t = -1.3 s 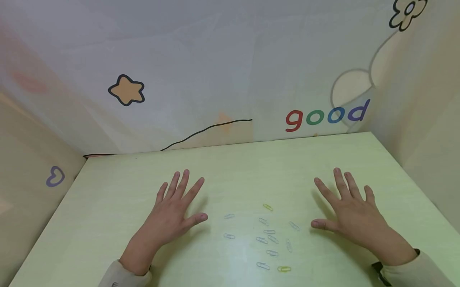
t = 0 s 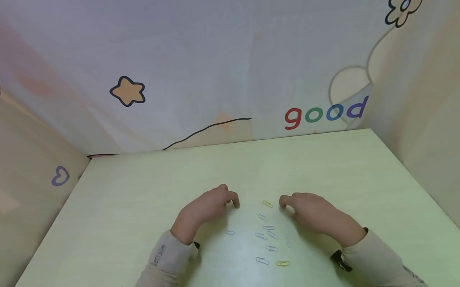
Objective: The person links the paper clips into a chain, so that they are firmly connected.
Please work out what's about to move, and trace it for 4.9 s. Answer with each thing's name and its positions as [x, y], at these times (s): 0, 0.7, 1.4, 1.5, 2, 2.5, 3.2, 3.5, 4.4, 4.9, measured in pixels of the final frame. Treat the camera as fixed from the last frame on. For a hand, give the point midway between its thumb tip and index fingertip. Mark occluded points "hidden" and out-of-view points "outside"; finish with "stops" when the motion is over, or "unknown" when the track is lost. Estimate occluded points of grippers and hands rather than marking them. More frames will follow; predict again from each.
pale blue paper clip: hidden hidden hidden hidden hidden [234, 207] [251, 196] [250, 185] [257, 178] [259, 177]
pale blue paper clip: hidden hidden hidden hidden hidden [292, 209] [280, 201] [271, 199] [264, 179] [265, 177]
left hand: [230, 203] [230, 205] [236, 204] [236, 204] [233, 203] [234, 203] [250, 191] [249, 183] [251, 179] [254, 181]
right hand: [287, 207] [288, 205] [291, 205] [291, 205] [294, 206] [292, 206] [278, 201] [272, 197] [267, 179] [270, 175]

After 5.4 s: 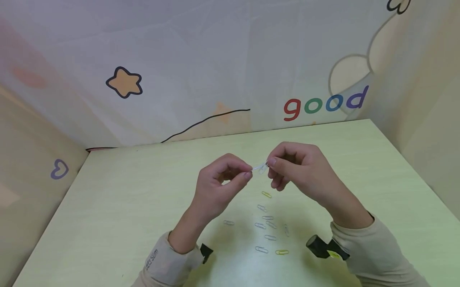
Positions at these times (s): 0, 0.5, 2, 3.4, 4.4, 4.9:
pale blue paper clip: [256, 167] [257, 167] [247, 181] hidden hidden hidden
pale blue paper clip: [263, 167] [266, 165] [254, 171] [252, 164] stops
right hand: [269, 164] [271, 160] [260, 170] [261, 168] [264, 187] [267, 186]

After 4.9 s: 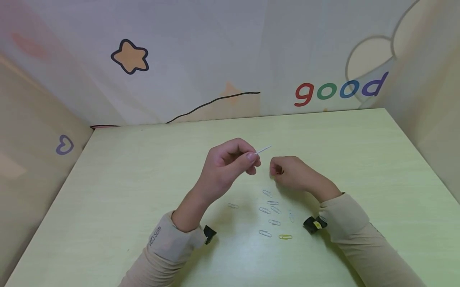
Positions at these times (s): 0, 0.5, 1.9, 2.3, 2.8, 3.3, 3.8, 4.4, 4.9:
pale blue paper clip: [263, 150] [264, 151] [278, 168] [272, 161] [272, 157] [265, 151] [264, 152] [266, 158] [267, 165]
yellow paper clip: hidden hidden hidden hidden hidden [268, 151] [270, 148] [270, 153] [272, 160]
left hand: [255, 159] [256, 159] [268, 171] [265, 167] [264, 164] [259, 158] [259, 159] [261, 164] [261, 171]
right hand: [274, 174] [271, 165] [257, 165] [263, 161] [268, 151] [269, 153] [274, 149] [275, 149] [275, 155]

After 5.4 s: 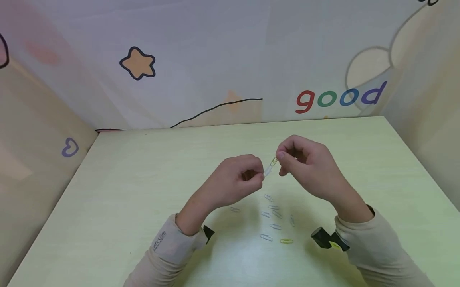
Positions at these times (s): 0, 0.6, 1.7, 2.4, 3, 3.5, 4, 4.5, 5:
yellow paper clip: [274, 161] [268, 163] [261, 160] [261, 163] [262, 165] [261, 160] [259, 159] [259, 158] [261, 164]
pale blue paper clip: [268, 197] [268, 197] [267, 193] [265, 182] [263, 171] [261, 165] [263, 161] [266, 157] [268, 158]
left hand: [258, 177] [270, 167] [254, 164] [255, 166] [255, 167] [255, 163] [253, 162] [253, 162] [260, 165]
right hand: [277, 155] [272, 159] [272, 192] [271, 187] [266, 168] [267, 158] [269, 156] [274, 152] [275, 154]

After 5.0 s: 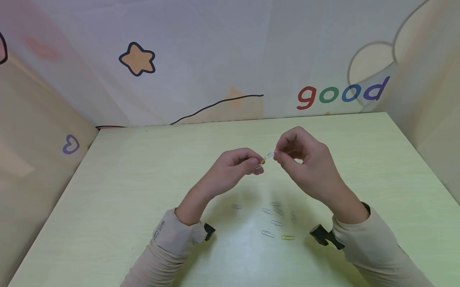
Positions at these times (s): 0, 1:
pale blue paper clip: [270, 155] [261, 161]
right hand: [277, 152] [269, 158]

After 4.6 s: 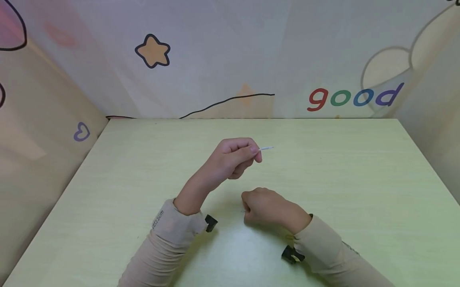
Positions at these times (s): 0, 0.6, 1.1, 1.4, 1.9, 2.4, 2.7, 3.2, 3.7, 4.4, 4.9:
pale blue paper clip: [267, 148] [264, 147] [265, 153] [267, 154] [268, 155] [267, 153] [266, 153] [266, 152] [268, 156] [270, 157] [270, 164]
pale blue paper clip: hidden hidden [269, 150] [275, 149] [276, 149] [272, 152] [272, 151] [272, 153] [272, 161] [277, 164] [275, 171]
left hand: [258, 157] [256, 155] [260, 159] [263, 159] [263, 159] [262, 160] [261, 158] [261, 156] [263, 160] [269, 158] [266, 162]
right hand: [253, 208] [258, 197] [266, 161] [276, 151] [276, 154] [273, 155] [273, 154] [272, 158] [274, 159] [279, 162] [278, 166]

